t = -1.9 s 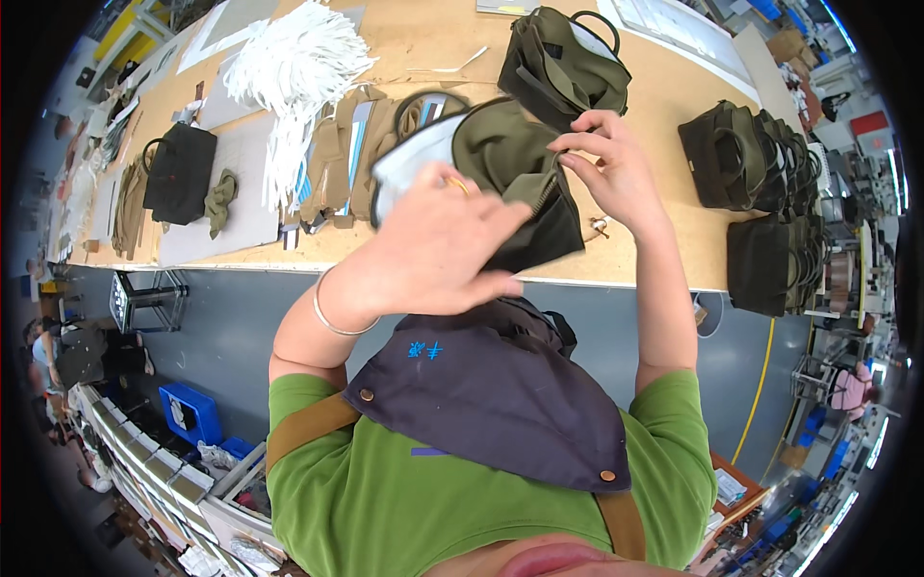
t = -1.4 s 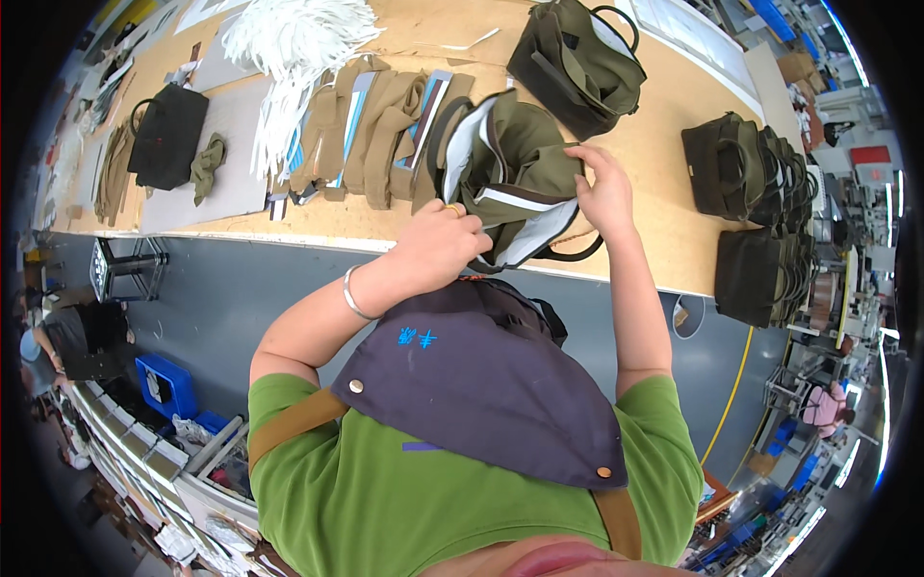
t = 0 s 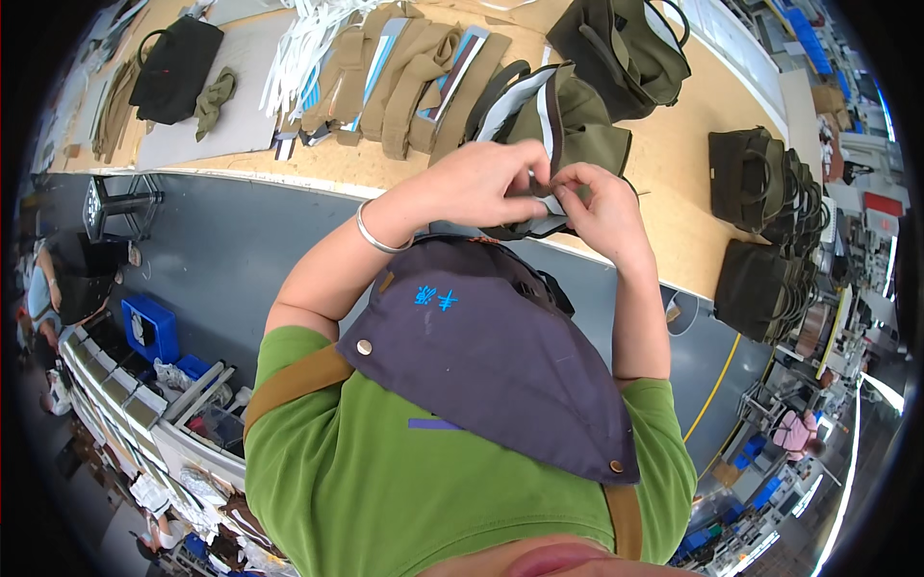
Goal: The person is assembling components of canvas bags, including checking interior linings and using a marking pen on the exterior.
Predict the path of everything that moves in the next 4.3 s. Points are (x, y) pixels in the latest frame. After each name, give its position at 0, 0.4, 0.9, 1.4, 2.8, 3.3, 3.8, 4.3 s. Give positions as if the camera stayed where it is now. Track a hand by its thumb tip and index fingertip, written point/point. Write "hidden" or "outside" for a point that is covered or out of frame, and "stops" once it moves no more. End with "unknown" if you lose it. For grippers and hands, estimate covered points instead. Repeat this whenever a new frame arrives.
olive canvas bag with lining: (549, 151) (547, 151) (548, 151) (545, 154) (513, 178) stops
left hand: (536, 208)/(531, 179) (532, 208)/(558, 175) (524, 192)/(524, 179) (538, 214)/(542, 184) (544, 177)/(533, 164) (543, 180)/(531, 170) stops
right hand: (559, 194)/(560, 185) (561, 195)/(564, 186) (565, 200)/(575, 192) (545, 202)/(547, 200) (585, 164)/(563, 159) (583, 169)/(561, 166) (579, 167)/(564, 164) (575, 182)/(565, 170)

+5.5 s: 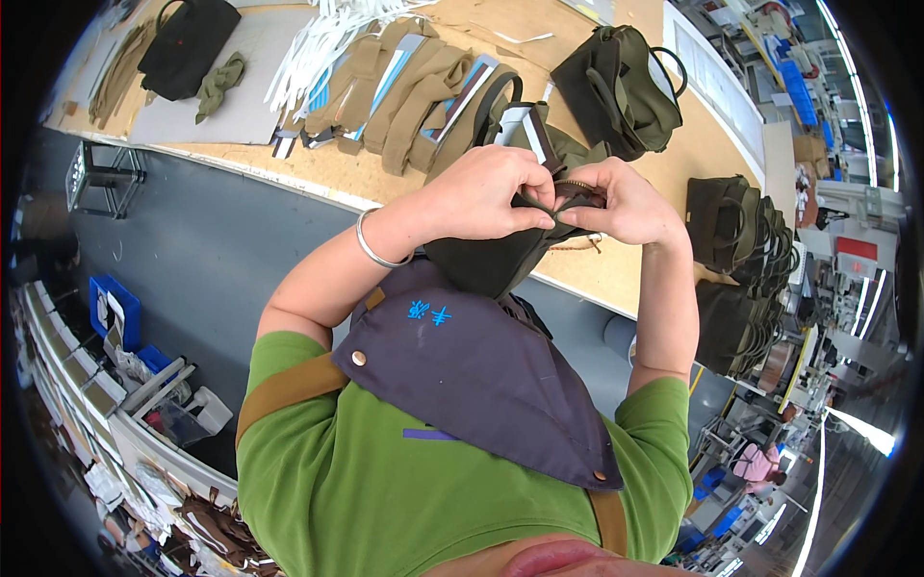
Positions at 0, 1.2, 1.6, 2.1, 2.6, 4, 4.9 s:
left hand: (542, 225)/(539, 206) (559, 170)/(559, 166) (558, 172)/(557, 167) (560, 176)/(559, 171) (558, 209)/(551, 196) (578, 185)/(564, 179) (570, 182)/(583, 173)
right hand: (568, 221)/(561, 212) (577, 193)/(584, 185) (573, 194)/(583, 188) (574, 190)/(590, 158) (584, 195)/(599, 161) (590, 198)/(598, 187) (589, 199)/(595, 194)

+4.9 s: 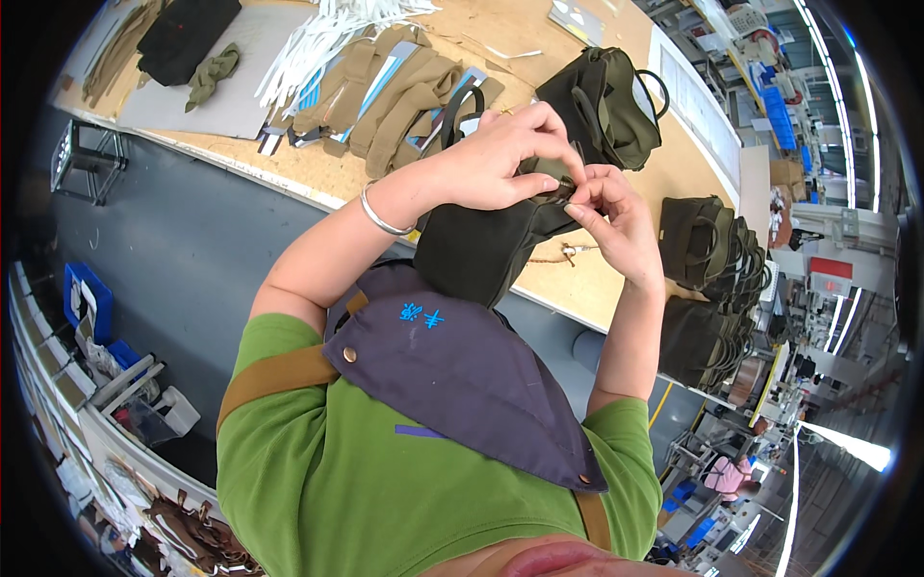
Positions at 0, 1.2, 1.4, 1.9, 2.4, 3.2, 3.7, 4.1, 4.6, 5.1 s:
left hand: (552, 193)/(565, 185) (534, 173)/(554, 160) (528, 187)/(533, 182) (501, 159)/(499, 154) (539, 185)/(538, 183) (547, 181)/(537, 179) (548, 181)/(544, 182) stops

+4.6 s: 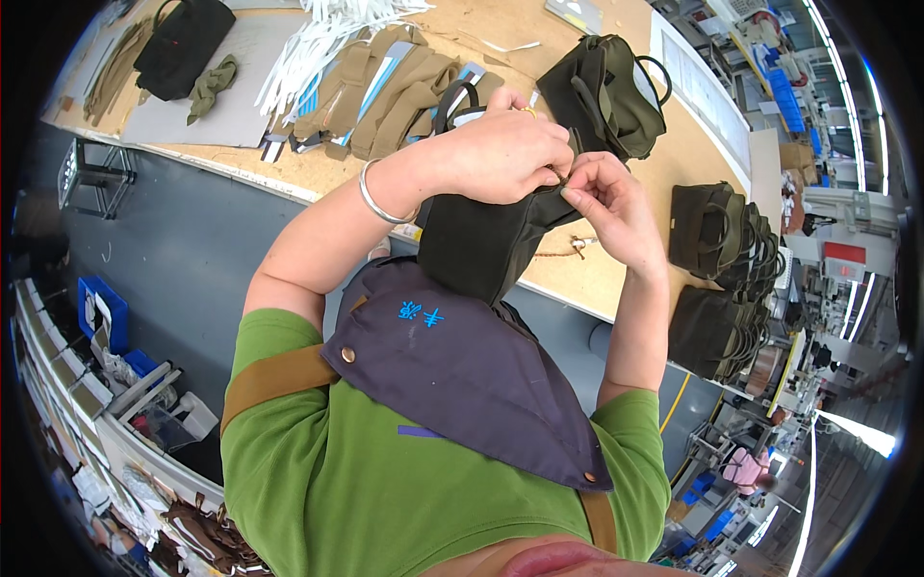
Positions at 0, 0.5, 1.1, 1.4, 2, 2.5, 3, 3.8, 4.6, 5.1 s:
left hand: (546, 175)/(544, 180) (545, 179)/(541, 181) (548, 184)/(546, 183) (548, 182)/(547, 182) (555, 206)/(544, 198) (566, 201)/(550, 194) (436, 146)/(471, 137) (548, 183)/(550, 172) (570, 188)/(567, 186) (447, 166)/(463, 160)
right hand: (566, 195)/(573, 191) (566, 195)/(573, 191) (564, 195)/(572, 166) (565, 194)/(572, 163) (576, 189)/(585, 162) (572, 193)/(576, 162) (569, 200)/(573, 160) (562, 202)/(576, 179) (579, 200)/(583, 186) (580, 220)/(587, 211)

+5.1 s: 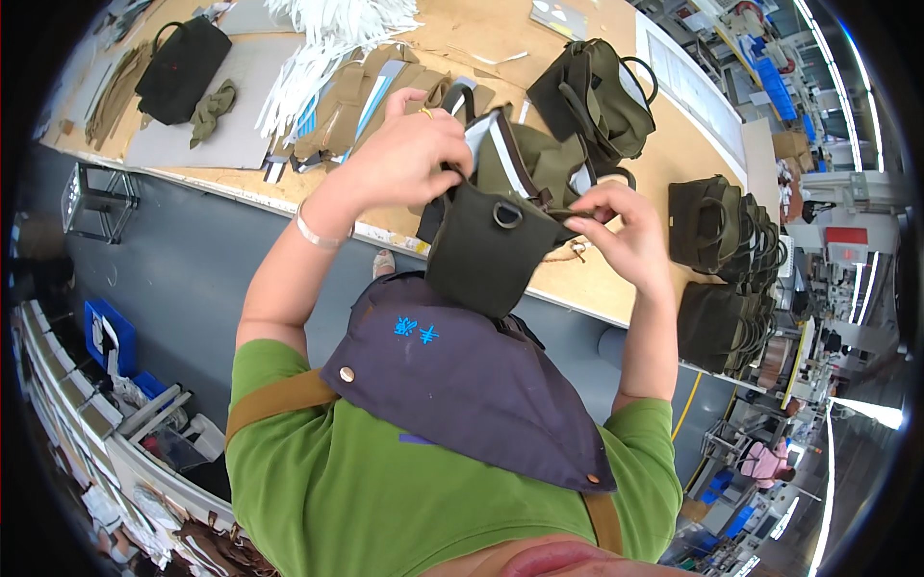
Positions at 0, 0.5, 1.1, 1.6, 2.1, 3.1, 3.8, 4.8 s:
olive canvas bag with lining: (500, 211) (489, 194) (506, 197) (502, 190) (513, 192) (506, 192) (509, 192) (514, 191)
left hand: (443, 178)/(458, 171) (519, 208)/(527, 192) (499, 194)/(514, 181) (492, 220)/(495, 194) (485, 214)/(488, 198) (482, 211)/(480, 195) (483, 210)/(481, 195) (489, 211)/(485, 189)
right hand: (575, 221)/(581, 212) (571, 224)/(573, 217) (584, 223)/(583, 203) (515, 217)/(511, 212) (517, 220)/(514, 210) (515, 221)/(500, 214) (518, 221)/(503, 216) (502, 233)/(510, 228)

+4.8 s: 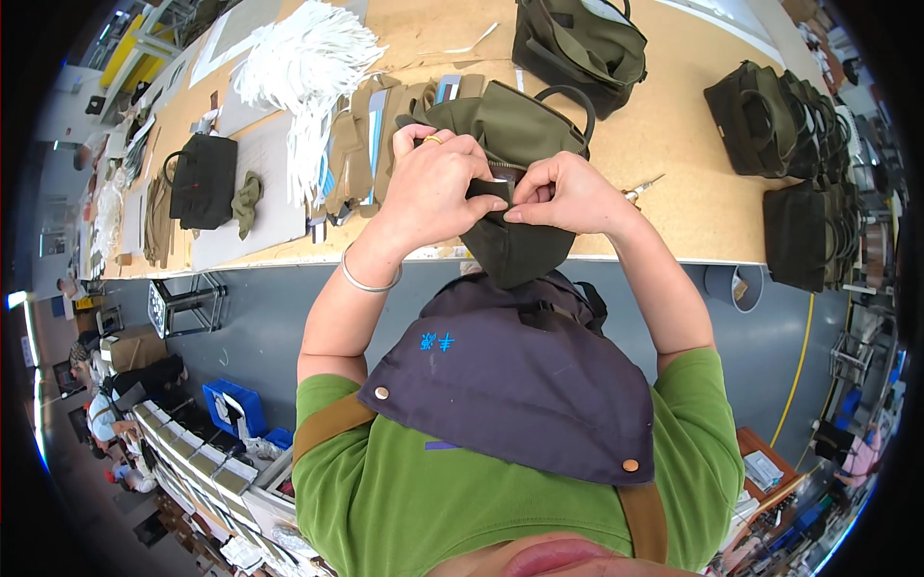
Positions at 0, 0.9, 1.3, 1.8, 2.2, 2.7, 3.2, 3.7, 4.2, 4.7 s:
left hand: (491, 205)/(478, 186) (489, 191)/(479, 183) (496, 177)/(485, 175) (504, 177)/(483, 175) (506, 179)/(483, 176) (506, 177)/(490, 176) (490, 182)/(489, 178) (484, 191)/(481, 183) (478, 193)/(475, 186) (487, 193)/(481, 185)
right hand: (513, 221)/(521, 213) (527, 186)/(526, 167) (527, 178)/(526, 176) (523, 178)/(522, 178) (524, 179)/(523, 179) (521, 182)/(522, 181) (512, 199)/(527, 181) (497, 210)/(511, 205) (497, 214)/(512, 208) (501, 224)/(512, 213)

